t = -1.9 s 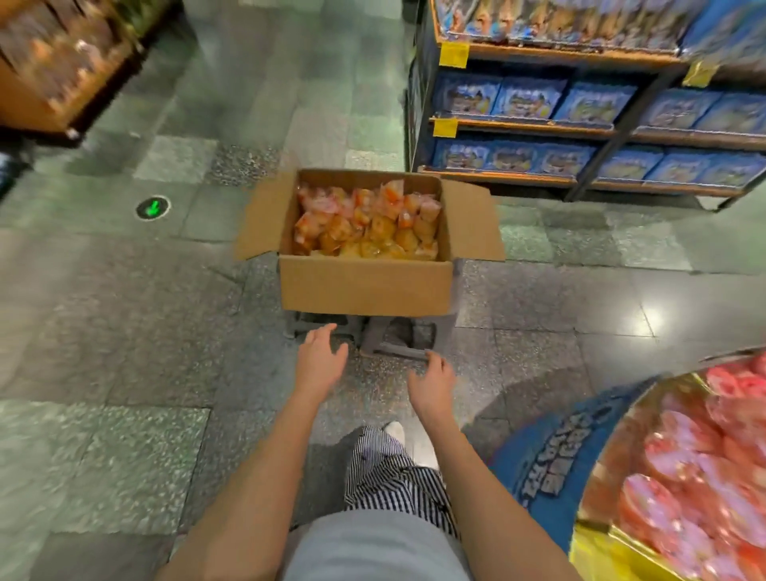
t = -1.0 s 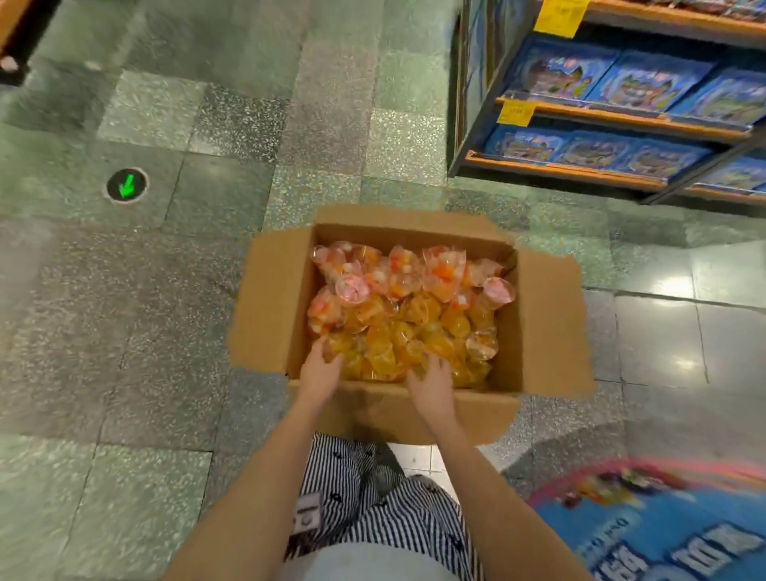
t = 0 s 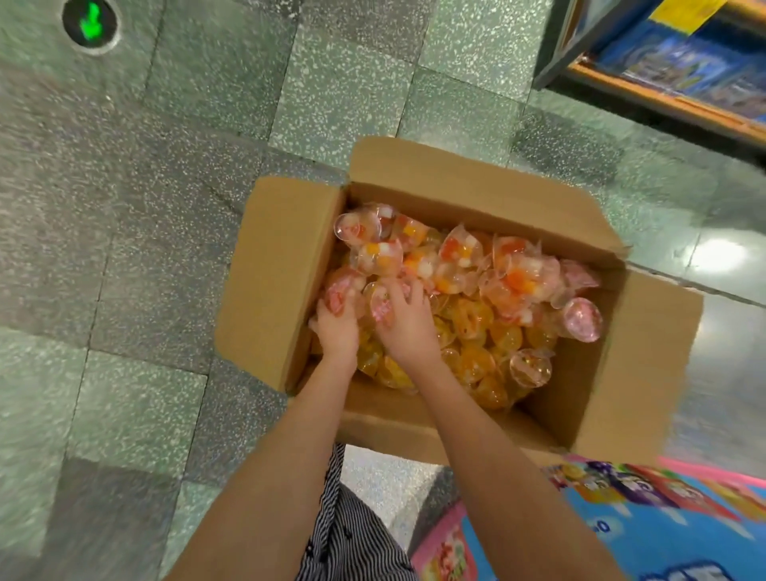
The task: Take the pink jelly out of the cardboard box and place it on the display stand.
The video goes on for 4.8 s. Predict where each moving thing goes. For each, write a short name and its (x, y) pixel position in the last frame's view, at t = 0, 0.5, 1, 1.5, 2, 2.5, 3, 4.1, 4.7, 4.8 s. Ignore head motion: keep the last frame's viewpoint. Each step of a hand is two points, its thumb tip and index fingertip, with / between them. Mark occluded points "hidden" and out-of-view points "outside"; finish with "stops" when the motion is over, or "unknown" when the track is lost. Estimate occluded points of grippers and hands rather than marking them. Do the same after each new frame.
pink jelly cup: (342, 290) (359, 322) outside outside outside outside outside outside outside outside
pink jelly cup: (383, 302) (450, 412) outside outside outside outside outside outside outside outside
left hand: (353, 286)/(331, 295) (384, 322)/(366, 308) outside/(519, 547) outside outside outside outside outside outside outside
right hand: (381, 318)/(381, 276) (418, 404)/(460, 368) outside outside outside outside outside outside outside outside

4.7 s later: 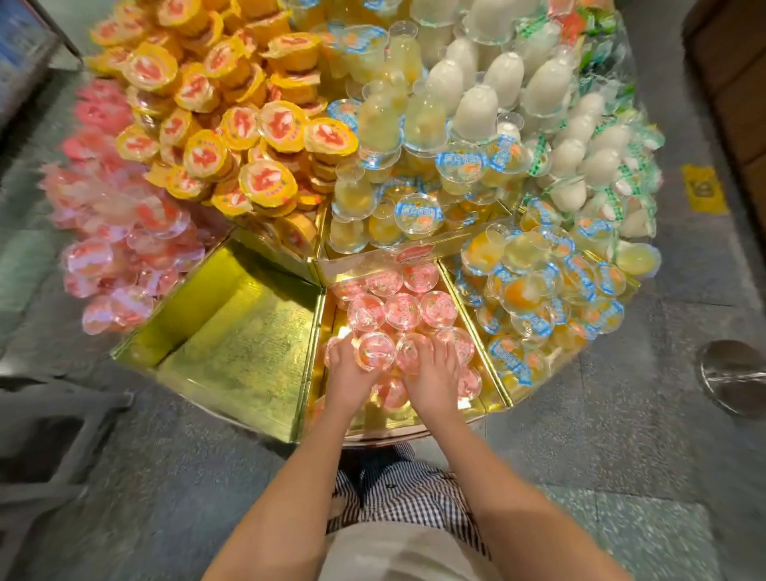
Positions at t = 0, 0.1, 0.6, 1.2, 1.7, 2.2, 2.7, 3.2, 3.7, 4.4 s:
left hand: (386, 364)/(350, 332) (373, 370)/(346, 335) (152, 392)/(137, 365) outside outside outside outside outside outside outside
right hand: (404, 371)/(418, 338) (400, 374)/(416, 342) (206, 390)/(235, 359) outside outside outside outside outside outside outside

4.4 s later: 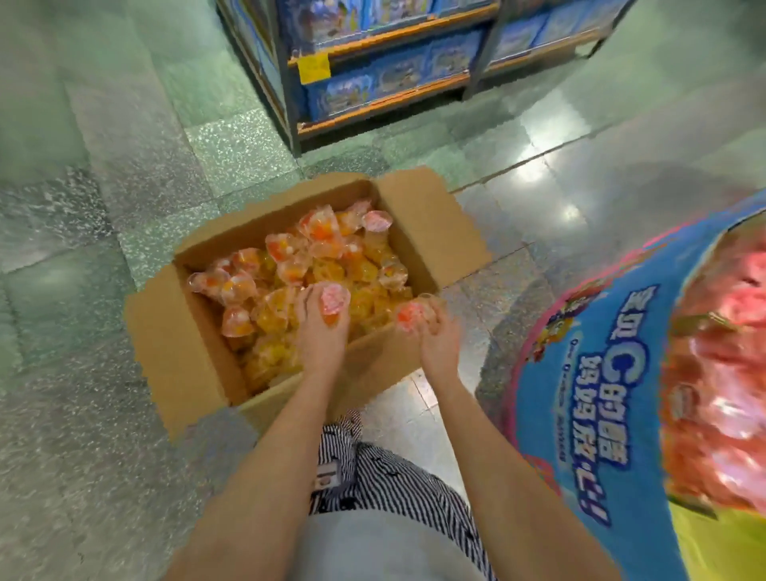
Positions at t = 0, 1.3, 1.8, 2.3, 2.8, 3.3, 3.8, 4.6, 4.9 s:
pink jelly cup: (334, 300) outside outside outside outside outside stops
pink jelly cup: (413, 315) outside outside outside outside outside outside outside outside
left hand: (346, 304)/(323, 288) outside outside outside outside outside outside outside outside
right hand: (412, 308)/(422, 301) outside outside outside outside outside outside outside outside

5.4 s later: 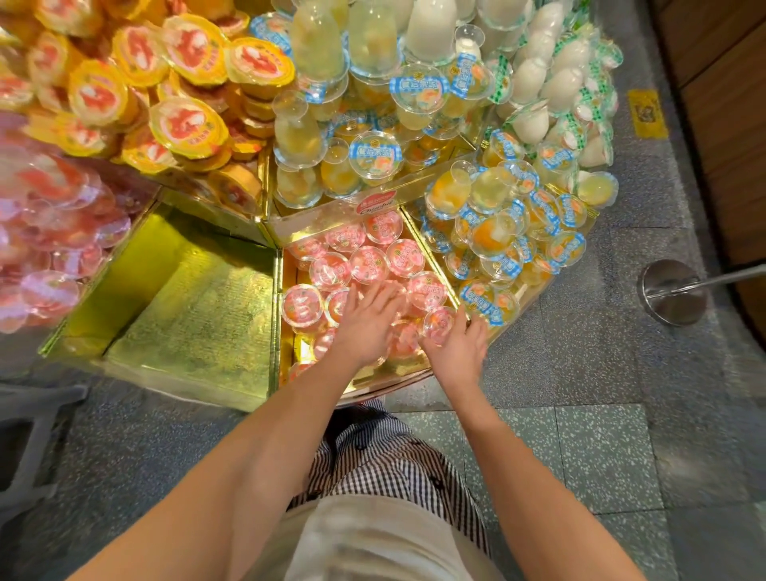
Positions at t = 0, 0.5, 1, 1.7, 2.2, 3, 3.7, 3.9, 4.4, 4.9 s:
left hand: (391, 326)/(403, 289) (169, 424)/(170, 376) outside outside outside outside outside outside outside outside
right hand: (420, 333)/(465, 307) (201, 380)/(236, 344) outside outside outside outside outside outside outside outside

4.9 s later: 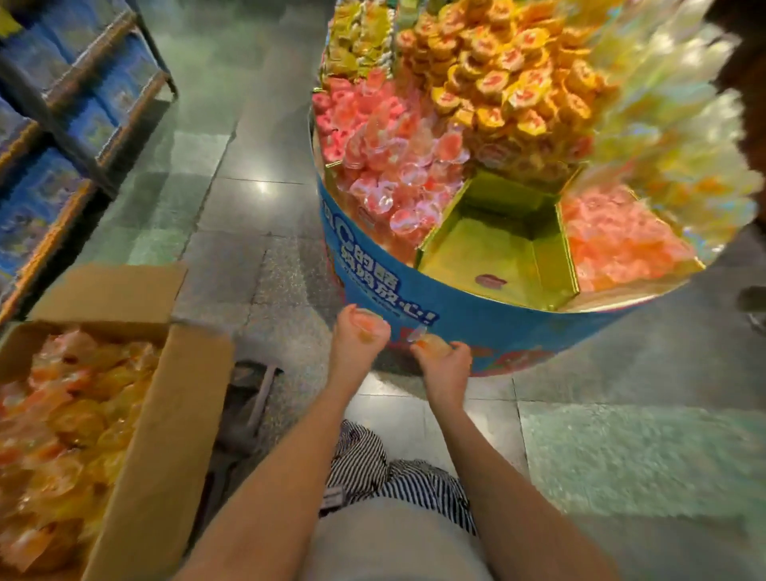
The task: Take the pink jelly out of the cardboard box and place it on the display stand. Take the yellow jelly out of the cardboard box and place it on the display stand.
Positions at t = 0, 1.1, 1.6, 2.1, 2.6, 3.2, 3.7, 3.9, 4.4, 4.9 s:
pink jelly cup: (367, 326) (601, 234) (650, 244) (651, 251) (647, 247) (650, 242) (654, 241) (662, 234) (653, 242) hidden
pink jelly cup: (429, 345) (630, 265) (671, 248) (662, 248) (666, 245) (672, 238) (680, 234) (688, 227) (686, 234) hidden
left hand: (390, 328)/(360, 309) (609, 251)/(587, 222) (657, 261)/(625, 238) (659, 270)/(626, 247) (649, 269)/(623, 241) (649, 263)/(629, 241) (654, 264)/(628, 237) (648, 247)/(630, 229) (528, 266)/(510, 247) (343, 371)/(308, 362)
right hand: (411, 346)/(447, 344) (609, 267)/(639, 254) (655, 261)/(662, 242) (652, 271)/(649, 243) (655, 268)/(654, 247) (654, 260)/(658, 244) (662, 250)/(672, 242) (663, 240)/(670, 235) (551, 252)/(555, 239) (374, 335)/(372, 310)

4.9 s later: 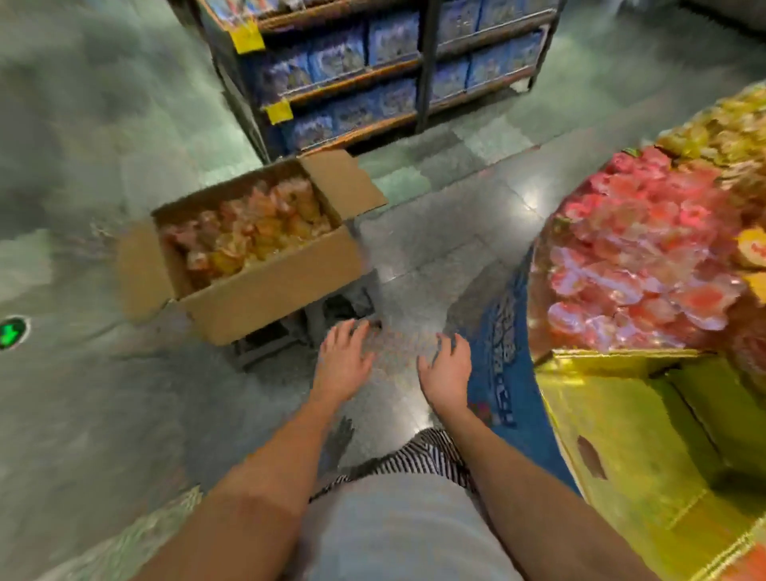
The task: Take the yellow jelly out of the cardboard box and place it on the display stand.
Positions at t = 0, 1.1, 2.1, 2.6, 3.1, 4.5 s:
pink jelly cup: hidden (175, 218) (189, 246) (187, 237) (208, 209) (623, 463)
pink jelly cup: hidden (245, 179) (245, 193) (236, 190) (259, 194) (628, 572)
left hand: (372, 351)/(361, 321) (200, 236)/(185, 225) (206, 267)/(200, 247) (202, 245)/(188, 238) (225, 216)/(208, 202) (637, 494)/(636, 448)
right hand: (420, 357)/(443, 341) (266, 224)/(274, 214) (260, 206)/(261, 196) (246, 208)/(258, 197) (261, 212)/(281, 212) (616, 546)/outside

